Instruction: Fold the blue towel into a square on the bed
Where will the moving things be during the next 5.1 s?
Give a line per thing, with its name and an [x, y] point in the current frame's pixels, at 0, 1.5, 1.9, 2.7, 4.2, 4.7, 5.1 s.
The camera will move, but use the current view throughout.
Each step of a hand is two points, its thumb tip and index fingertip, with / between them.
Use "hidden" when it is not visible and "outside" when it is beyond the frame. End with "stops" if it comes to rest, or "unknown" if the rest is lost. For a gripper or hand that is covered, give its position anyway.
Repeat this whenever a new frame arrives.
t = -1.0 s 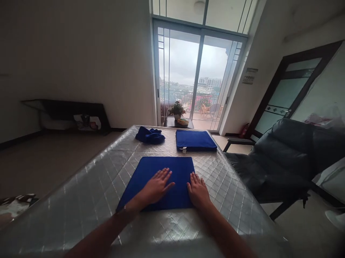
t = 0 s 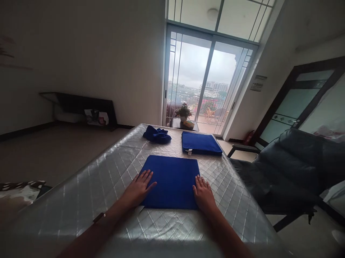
left hand: [155, 184]/[153, 173] [180, 202]/[184, 185] [152, 198]/[149, 182] [151, 201]/[150, 182] [170, 173]/[166, 164] [159, 167]/[153, 161] [159, 168]/[153, 161]
right hand: [194, 186]/[196, 177] [194, 198]/[197, 187] [193, 198]/[197, 187] [190, 177]/[194, 169] [192, 178]/[194, 171] [191, 178]/[194, 171] [192, 174]/[193, 169]

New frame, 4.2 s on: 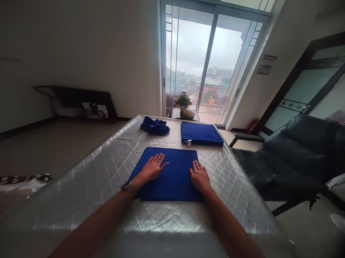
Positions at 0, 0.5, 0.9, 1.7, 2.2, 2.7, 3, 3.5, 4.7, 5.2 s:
left hand: [167, 164]/[164, 156] [156, 159]/[151, 153] [157, 160]/[150, 153] [159, 158]/[153, 152] [193, 165]/[190, 158] [156, 159]/[151, 152] [156, 159]/[151, 152] [156, 159]/[151, 152] [194, 159]/[192, 152] [161, 155]/[157, 148]

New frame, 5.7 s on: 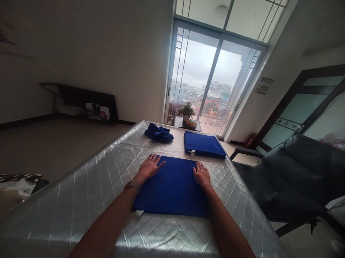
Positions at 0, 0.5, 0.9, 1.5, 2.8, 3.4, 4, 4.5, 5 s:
left hand: [165, 164]/[159, 156] [164, 162]/[158, 155] [162, 160]/[156, 154] [198, 173]/[194, 166] [159, 171]/[153, 163] [188, 186]/[186, 173] [182, 184]/[180, 173] [154, 178]/[151, 168] unknown
right hand: [195, 168]/[197, 162] [196, 171]/[198, 165] [195, 174]/[198, 167] [196, 176]/[197, 168] [194, 180]/[197, 172] [195, 181]/[197, 173] [195, 181]/[197, 173] [195, 181]/[198, 173] [195, 190]/[198, 180]

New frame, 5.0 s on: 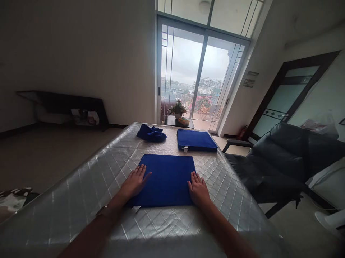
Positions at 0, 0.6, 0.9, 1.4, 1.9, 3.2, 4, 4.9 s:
right hand: [189, 182]/[191, 173] [189, 183]/[191, 174] [189, 183]/[191, 174] [189, 182]/[191, 173] [190, 196]/[193, 184] [191, 197]/[193, 185] [190, 184]/[191, 174] [190, 183]/[191, 174]

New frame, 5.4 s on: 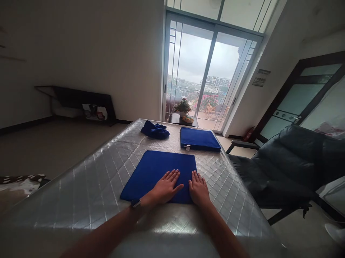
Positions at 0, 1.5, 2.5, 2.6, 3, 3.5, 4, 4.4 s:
left hand: [182, 187]/[181, 173] [150, 179]/[146, 168] [164, 171]/[160, 162] [157, 169]/[151, 160] [154, 168]/[147, 160] unknown
right hand: [190, 181]/[192, 172] [190, 171]/[192, 164] [190, 171]/[192, 164] [190, 171]/[192, 164] [189, 171]/[192, 164] [188, 166]/[192, 160] [188, 166]/[192, 160] [189, 169]/[191, 161]

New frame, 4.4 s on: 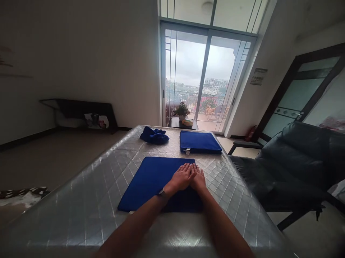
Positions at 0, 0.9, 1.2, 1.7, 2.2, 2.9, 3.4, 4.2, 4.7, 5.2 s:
left hand: [194, 175]/[192, 166] [154, 169]/[149, 163] [154, 169]/[149, 163] [154, 169]/[149, 163] [155, 168]/[148, 163] [188, 167]/[186, 161] [157, 162]/[152, 157] [156, 161]/[151, 157] [157, 161]/[151, 157] [166, 165]/[161, 159]
right hand: [189, 174]/[191, 165] [188, 171]/[192, 164] [188, 171]/[192, 164] [188, 166]/[192, 160] unknown

